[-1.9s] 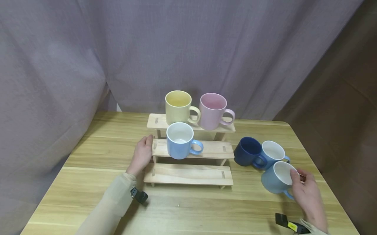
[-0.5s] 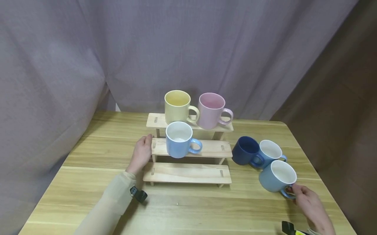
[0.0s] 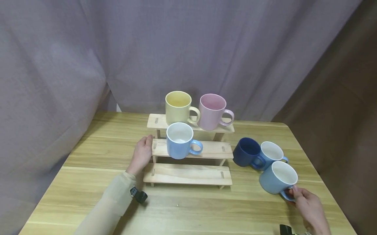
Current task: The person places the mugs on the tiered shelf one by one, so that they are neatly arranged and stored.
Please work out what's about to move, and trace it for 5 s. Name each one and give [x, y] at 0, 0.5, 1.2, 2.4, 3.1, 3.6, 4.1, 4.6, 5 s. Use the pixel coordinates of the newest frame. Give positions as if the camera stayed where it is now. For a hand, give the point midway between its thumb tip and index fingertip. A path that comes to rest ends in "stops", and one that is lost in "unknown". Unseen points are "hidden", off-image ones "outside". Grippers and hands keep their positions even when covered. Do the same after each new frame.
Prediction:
light blue mug with white interior: [279, 178] [288, 174] [288, 167] [264, 161] [258, 164] [260, 158] [251, 149] [233, 144] [223, 145]
right hand: [297, 187] [305, 186] [307, 181] [284, 171] [278, 171] [281, 166] [274, 155] [256, 148] [245, 147]

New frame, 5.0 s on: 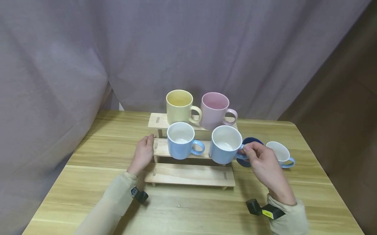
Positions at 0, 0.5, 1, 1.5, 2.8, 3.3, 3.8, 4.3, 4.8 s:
light blue mug with white interior: [226, 145] [219, 144] stops
dark navy mug: [250, 147] [250, 147] [250, 147] [250, 147] [250, 147] [250, 147] [250, 147] [250, 147] [247, 155]
right hand: [248, 148] [241, 146] [238, 145] [237, 144] [273, 152] [279, 156] [276, 158] [272, 158] [271, 159]

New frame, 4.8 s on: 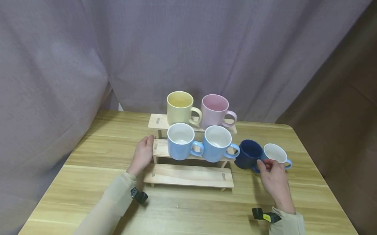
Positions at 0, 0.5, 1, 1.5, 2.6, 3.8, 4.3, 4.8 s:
dark navy mug: [248, 155] [248, 156] [247, 156] [247, 158] [252, 162] [249, 165] [248, 168] [239, 174]
right hand: [269, 160] [263, 163] [260, 164] [262, 166] [269, 169] [270, 174] [270, 177] [263, 181]

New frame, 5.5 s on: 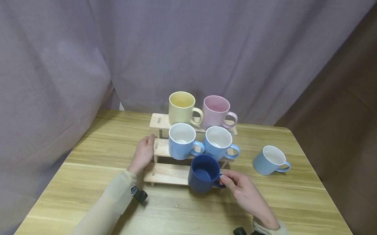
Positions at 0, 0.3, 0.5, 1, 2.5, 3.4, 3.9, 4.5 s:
dark navy mug: [204, 174] [196, 174] [193, 174] stops
right hand: [226, 178] [217, 178] [214, 179] [213, 176] [234, 167] [277, 160] [288, 162] [289, 161]

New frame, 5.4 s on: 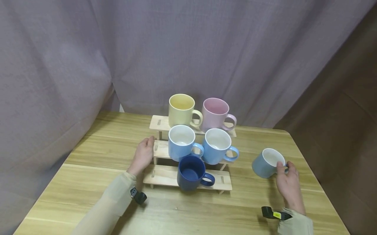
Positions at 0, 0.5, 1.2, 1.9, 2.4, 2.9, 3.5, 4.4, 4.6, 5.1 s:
light blue mug with white interior: [268, 163] [267, 164] [268, 168] [268, 173] [247, 177] [233, 174] [228, 174] [225, 176] [223, 176] [222, 177]
right hand: [291, 162] [292, 166] [285, 178] [288, 185] [271, 186] [254, 180] [249, 179] [246, 181] [244, 182] [243, 182]

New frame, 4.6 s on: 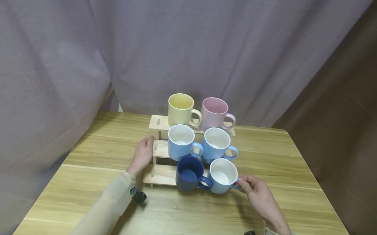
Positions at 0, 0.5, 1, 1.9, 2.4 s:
light blue mug with white interior: [223, 176] [222, 176] [222, 176] [217, 176] [213, 176]
left hand: [160, 141] [160, 141] [159, 138] [173, 167] [172, 164]
right hand: [244, 181] [242, 181] [242, 180] [237, 180] [234, 179]

